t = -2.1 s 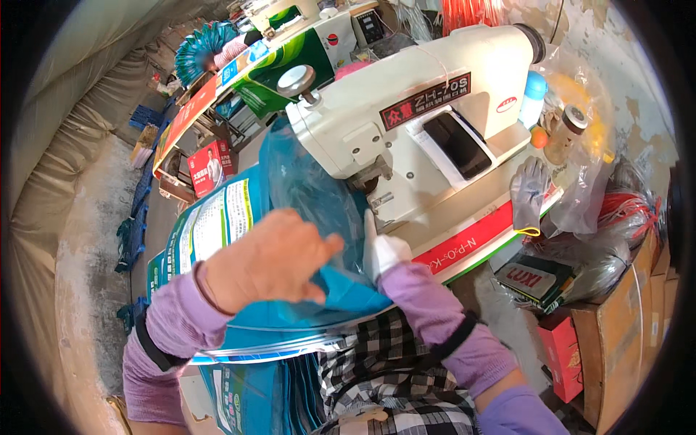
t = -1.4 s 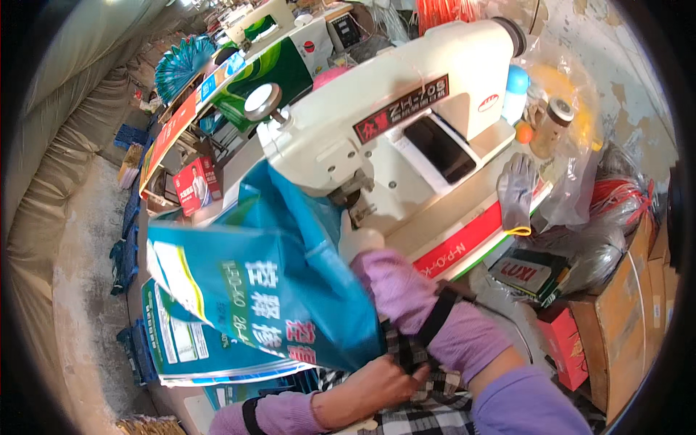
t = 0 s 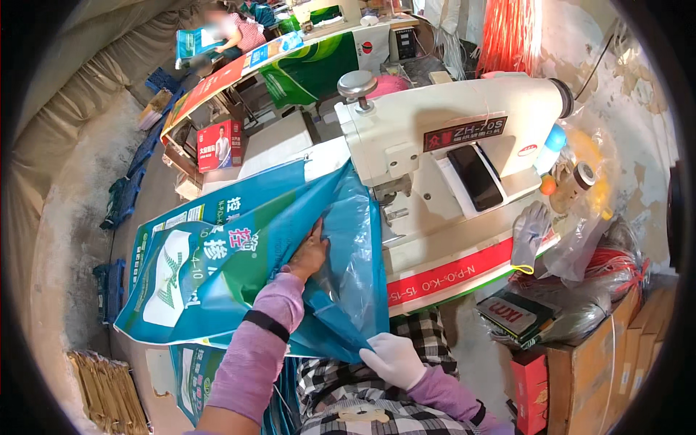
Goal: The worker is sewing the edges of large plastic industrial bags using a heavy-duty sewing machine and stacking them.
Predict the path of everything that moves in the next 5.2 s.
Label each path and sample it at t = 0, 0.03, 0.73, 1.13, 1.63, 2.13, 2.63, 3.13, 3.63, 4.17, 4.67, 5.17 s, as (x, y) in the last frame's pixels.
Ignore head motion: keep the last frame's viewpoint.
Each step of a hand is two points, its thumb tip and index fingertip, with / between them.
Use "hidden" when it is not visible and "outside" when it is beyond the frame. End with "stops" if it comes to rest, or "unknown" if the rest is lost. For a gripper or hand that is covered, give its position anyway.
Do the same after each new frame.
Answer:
teal printed plastic bag: (256, 266) (261, 265) (285, 258) (270, 224) (235, 265) (169, 315) (166, 411) (191, 388) stops
teal printed plastic bag: (174, 220) (174, 220) (174, 220) (174, 220) (174, 220) (174, 220) (174, 220) (174, 220) (220, 261) (206, 261) (191, 263) (202, 258)
left hand: (325, 244)/(317, 218) (327, 244)/(320, 218) (327, 360)/(338, 335) (219, 318)/(229, 291) (183, 343)/(167, 333) (219, 396)/(215, 389) outside outside/(235, 429) (321, 275)/(314, 268) (280, 271)/(265, 270) (283, 274)/(272, 277) (297, 300)/(295, 290)
right hand: (364, 355)/(370, 356) (367, 354)/(371, 356) (389, 342)/(392, 343) (350, 313)/(361, 304) (260, 252)/(262, 229) (302, 243)/(285, 227) (267, 354)/(264, 352) (313, 368)/(300, 359) (345, 307)/(344, 299) (344, 276)/(352, 276) (289, 304)/(297, 277) (297, 299)/(299, 294)

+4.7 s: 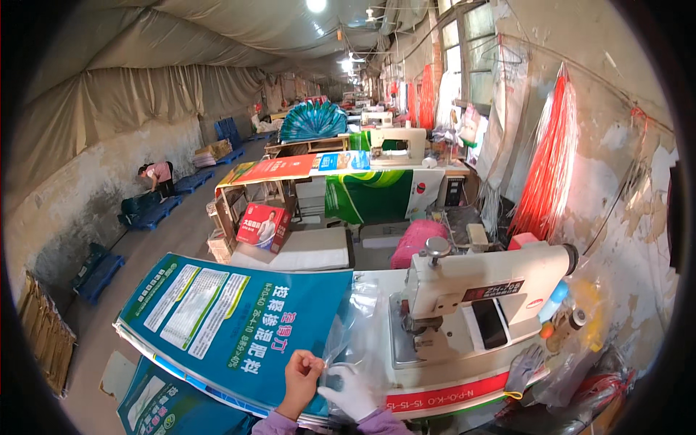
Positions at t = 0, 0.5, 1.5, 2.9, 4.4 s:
teal printed plastic bag: (250, 321) (251, 320) (249, 341) (288, 348) (319, 295)
left hand: (322, 361)/(311, 360) (314, 386)/(315, 378) (230, 434)/(239, 422) (322, 289)/(332, 285) (342, 372)/(364, 357)
right hand: (321, 385)/(332, 367) (321, 384)/(323, 381) (331, 340)/(331, 342) (373, 412)/(371, 399) (391, 371)/(391, 360)

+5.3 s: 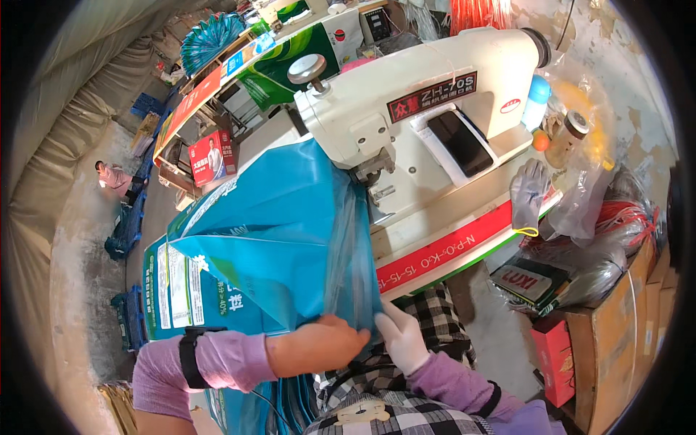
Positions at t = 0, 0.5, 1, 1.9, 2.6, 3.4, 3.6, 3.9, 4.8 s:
teal printed plastic bag: (283, 239) (303, 222) (280, 196) (291, 238) (239, 196) (251, 267) (241, 274) (247, 271) (267, 229)
left hand: (345, 348)/(348, 339) (304, 221)/(299, 224) (338, 288)/(359, 259) (401, 374)/(405, 368) (99, 258)/(97, 249) (349, 233)/(345, 205) (363, 235)/(358, 195) (357, 212)/(349, 186) (242, 326)/(242, 295)
right hand: (376, 323)/(372, 297) (386, 285)/(383, 250) (375, 237)/(379, 209) (362, 225)/(365, 194) (330, 295)/(340, 281) (377, 349)/(379, 351) (368, 358)/(375, 362) (371, 358)/(379, 360) (364, 326)/(382, 323)

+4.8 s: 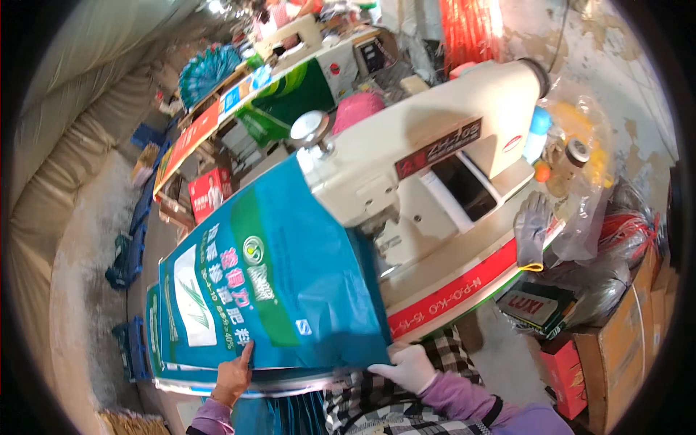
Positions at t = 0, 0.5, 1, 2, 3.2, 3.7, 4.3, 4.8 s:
teal printed plastic bag: (272, 283) (244, 316) (170, 379) outside stops
teal printed plastic bag: (158, 332) (158, 332) (158, 332) (158, 332) (201, 332) (208, 326) (217, 351) (215, 354)
left hand: (251, 371)/(249, 342) (206, 383)/(198, 381) outside/(202, 433) outside/(262, 425) (313, 339)/(297, 326) (293, 335)/(299, 345) outside/(269, 432) (271, 433)/outside
right hand: (372, 371)/(389, 366) (281, 325)/(286, 312) (293, 292)/(285, 289) (338, 418)/(334, 415) (301, 348)/(306, 344) (305, 367)/(294, 354) (310, 271)/(314, 263) (311, 292)/(316, 286)

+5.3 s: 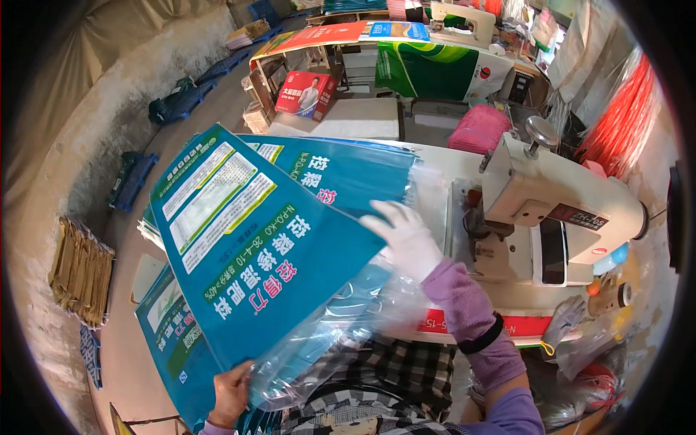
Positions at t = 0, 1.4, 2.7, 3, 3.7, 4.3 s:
teal printed plastic bag: (272, 250) (378, 229) (361, 243) (358, 244) (373, 245) (361, 224)
left hand: (247, 374)/(250, 365) (452, 256)/(453, 254) (372, 379)/(377, 372) (370, 395)/(381, 389) (413, 400)/(413, 393) (390, 393)/(391, 378)
right hand: (374, 236)/(382, 224) (438, 349)/(440, 333) (419, 373)/(430, 344) (414, 345)/(430, 322) (446, 267)/(460, 248) (434, 304)/(460, 283)

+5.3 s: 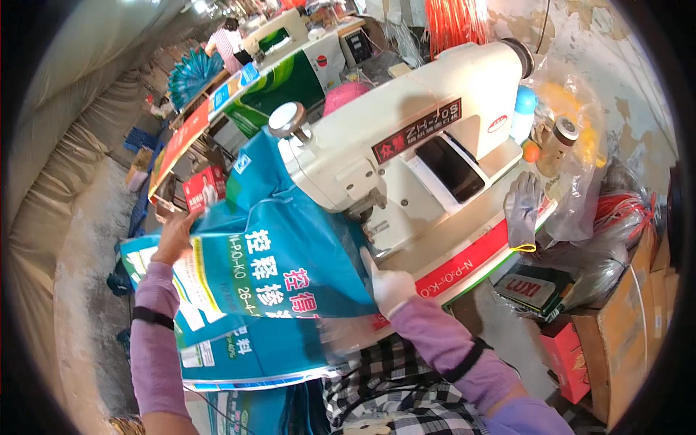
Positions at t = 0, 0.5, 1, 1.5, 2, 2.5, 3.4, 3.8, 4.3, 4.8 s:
teal printed plastic bag: (272, 256) (243, 240) (229, 234) (260, 280) (252, 306) (251, 300) (257, 302) (251, 316) (273, 276) (258, 302)
left hand: (195, 236)/(204, 213) (163, 285)/(163, 275) (121, 256)/(120, 245) (319, 341)/(331, 305) (322, 270)/(308, 241) (335, 277)/(342, 258) (375, 244)/(350, 222) (345, 238)/(338, 233) (229, 359)/(226, 333) (208, 372)/(211, 373)
right hand: (376, 280)/(375, 251) (294, 305)/(307, 299) (277, 324)/(292, 313) (369, 376)/(367, 365) (364, 305)/(377, 284) (362, 286)/(361, 283) (386, 352)/(392, 335) (406, 370)/(409, 362) (376, 340)/(387, 330) (289, 339)/(289, 328)

